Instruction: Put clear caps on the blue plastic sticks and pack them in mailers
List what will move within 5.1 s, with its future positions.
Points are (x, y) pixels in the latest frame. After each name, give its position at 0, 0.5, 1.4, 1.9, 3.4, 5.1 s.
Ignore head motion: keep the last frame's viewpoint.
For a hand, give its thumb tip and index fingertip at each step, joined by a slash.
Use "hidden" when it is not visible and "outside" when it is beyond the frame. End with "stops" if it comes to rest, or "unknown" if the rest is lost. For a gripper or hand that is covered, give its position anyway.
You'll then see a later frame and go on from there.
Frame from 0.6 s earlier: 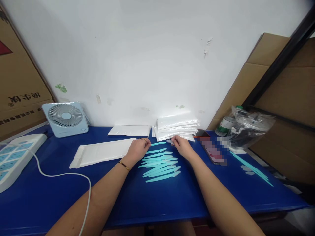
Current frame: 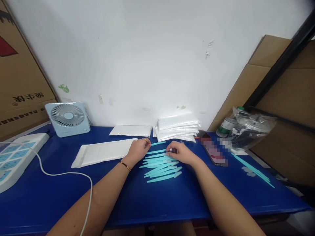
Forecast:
bunch of blue plastic sticks: (161, 168) (161, 168) (161, 168) (161, 168) (161, 168) (170, 162)
clear plastic cap: (168, 150) (173, 141) (170, 144) hidden hidden hidden
left hand: (150, 144)/(150, 146) (151, 144)/(150, 146) (152, 144)/(153, 146) (155, 149)/(153, 149) (152, 150)/(156, 151) (159, 168)/(162, 163)
right hand: (168, 155)/(167, 153) (175, 142)/(173, 140) (171, 145)/(168, 143) (180, 140)/(178, 141) (170, 149)/(167, 150) unknown

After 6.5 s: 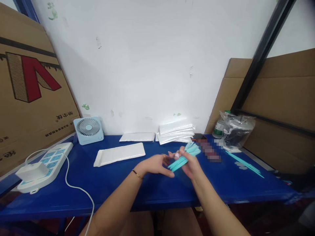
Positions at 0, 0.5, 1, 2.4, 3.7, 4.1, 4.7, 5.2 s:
white bubble mailer: (120, 154) (129, 151) (148, 145) (156, 148) (169, 152) (165, 152) (144, 139) (135, 131)
bunch of blue plastic sticks: (184, 157) (186, 154) (178, 156) (179, 140) hidden hidden hidden hidden
left hand: (169, 173)/(168, 160) (134, 145)/(131, 143) (144, 140)/(132, 131) (168, 151)/(166, 139) (187, 165)/(183, 143) (181, 163)/(181, 153) (143, 151)/(144, 145) (136, 139)/(136, 133)
right hand: (180, 151)/(180, 156) (176, 149)/(177, 150) (169, 151)/(175, 155) (174, 135)/(174, 133) (192, 145)/(190, 142) (177, 156)/(179, 147) (165, 135)/(166, 130) (150, 130)/(149, 129)

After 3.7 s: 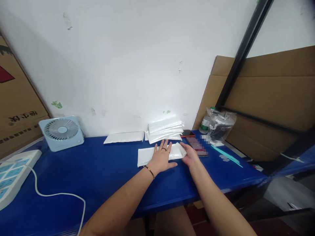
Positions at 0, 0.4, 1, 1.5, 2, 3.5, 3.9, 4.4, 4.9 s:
white bubble mailer: (160, 155) (156, 155) (138, 145) (127, 135) stops
white bubble mailer: (165, 124) (165, 124) (165, 124) (165, 124) (166, 124) (145, 131) (140, 129) (126, 127) (115, 139)
bunch of blue plastic sticks: hidden hidden hidden hidden hidden hidden (161, 147) (156, 161) (156, 161)
left hand: (178, 164)/(173, 142) (172, 162)/(171, 152) (132, 154)/(132, 147) (123, 140)/(123, 133) (127, 139)/(124, 130) (140, 115)/(139, 112) (133, 113)/(132, 111) (120, 113)/(117, 110) unknown
right hand: (181, 143)/(180, 141) (168, 155)/(169, 146) (155, 135)/(156, 130) (139, 130)/(138, 129) (176, 118)/(179, 119) (163, 139)/(161, 142) (162, 137)/(161, 143) (162, 140)/(162, 146) (162, 140)/(162, 145)

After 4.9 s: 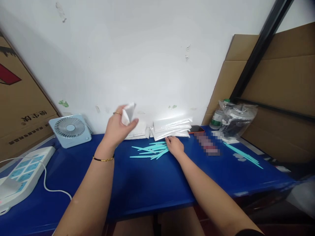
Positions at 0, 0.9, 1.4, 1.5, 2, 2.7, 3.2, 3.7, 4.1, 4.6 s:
white bubble mailer: (117, 138) (102, 156) stops
right hand: (167, 137)/(167, 142) (169, 149)/(167, 148) (168, 145)/(168, 142) (167, 146)/(167, 144) (165, 146)/(166, 146) (173, 150)/(173, 149) (168, 146)/(168, 145) (175, 156)/(175, 152) (169, 149)/(171, 147) (172, 150)/(173, 148)

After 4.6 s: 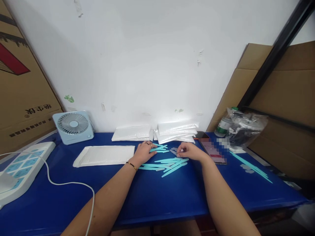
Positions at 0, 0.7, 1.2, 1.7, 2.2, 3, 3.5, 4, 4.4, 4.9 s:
left hand: (156, 151)/(157, 147) (154, 144)/(158, 143) (155, 149)/(156, 146) (165, 152)/(164, 153) (156, 151)/(156, 148) (162, 148)/(161, 153) (152, 147)/(152, 144) (162, 160)/(161, 161) (155, 150)/(156, 150) (161, 163)/(158, 162)
right hand: (177, 155)/(178, 153) (175, 151)/(177, 151) (180, 154)/(181, 152) (178, 153)/(180, 152) (179, 149)/(180, 148) (177, 154)/(177, 154) (178, 152)/(179, 150) (172, 159)/(174, 158) (178, 148)/(180, 148) (165, 160)/(166, 161)

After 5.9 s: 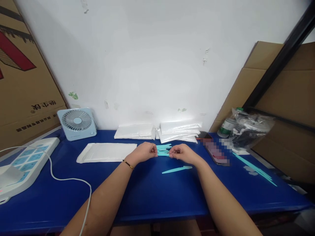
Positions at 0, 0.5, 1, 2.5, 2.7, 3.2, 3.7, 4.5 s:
blue plastic stick: (177, 170) (176, 170) (171, 156) (162, 161) (165, 170) stops
blue plastic stick: hidden hidden hidden hidden (159, 151) (161, 149) (160, 147) (163, 163)
left hand: (157, 155)/(155, 155) (169, 166)/(167, 161) (169, 157)/(166, 163) (164, 154)/(163, 155) (155, 151)/(156, 150) (156, 149)/(155, 150) (156, 147)/(155, 149) (157, 156)/(158, 155)
right hand: (170, 156)/(170, 155) (187, 169)/(184, 163) (179, 157)/(180, 155) (175, 159)/(174, 158) (177, 159)/(176, 158) (175, 152)/(174, 153) (174, 148)/(175, 147) (187, 154)/(186, 153)

